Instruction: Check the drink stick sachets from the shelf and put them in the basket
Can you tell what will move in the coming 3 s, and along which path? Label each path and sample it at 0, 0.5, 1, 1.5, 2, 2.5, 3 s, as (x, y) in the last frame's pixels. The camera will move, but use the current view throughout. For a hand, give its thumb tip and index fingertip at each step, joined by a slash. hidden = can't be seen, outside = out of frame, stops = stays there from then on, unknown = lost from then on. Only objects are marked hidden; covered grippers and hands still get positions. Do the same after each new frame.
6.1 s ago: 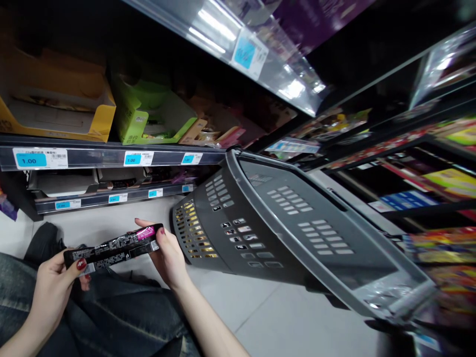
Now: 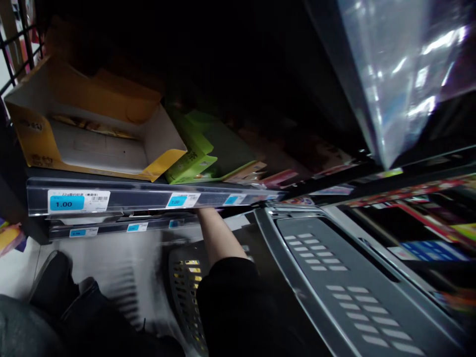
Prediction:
bunch of black and pink drink sachets: hidden hidden (174, 229) outside outside (115, 316) (111, 312)

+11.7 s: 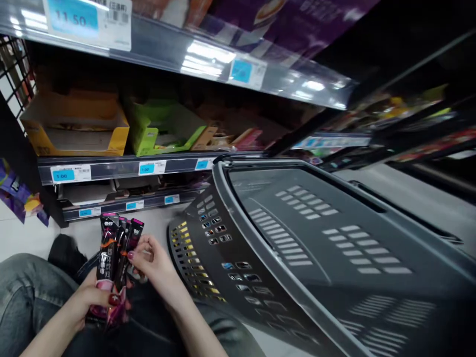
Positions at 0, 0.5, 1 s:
bunch of black and pink drink sachets: (111, 270) (110, 261) (91, 261)
black and pink drink sachet: (129, 258) (143, 266) (144, 253)
left hand: (120, 300)/(126, 280) (126, 290)/(120, 267) (96, 303)/(106, 300)
right hand: (127, 251)/(139, 248) (145, 246)/(148, 241) (150, 252)/(152, 251)

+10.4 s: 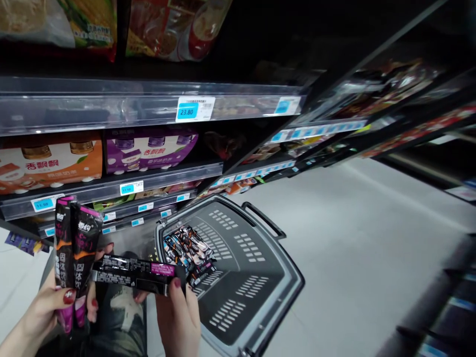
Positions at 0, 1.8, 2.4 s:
black and pink drink sachet: (138, 275) (150, 267) (209, 278)
right hand: (172, 276)/(152, 288) (193, 302)/(179, 270) (212, 260)/(216, 268)

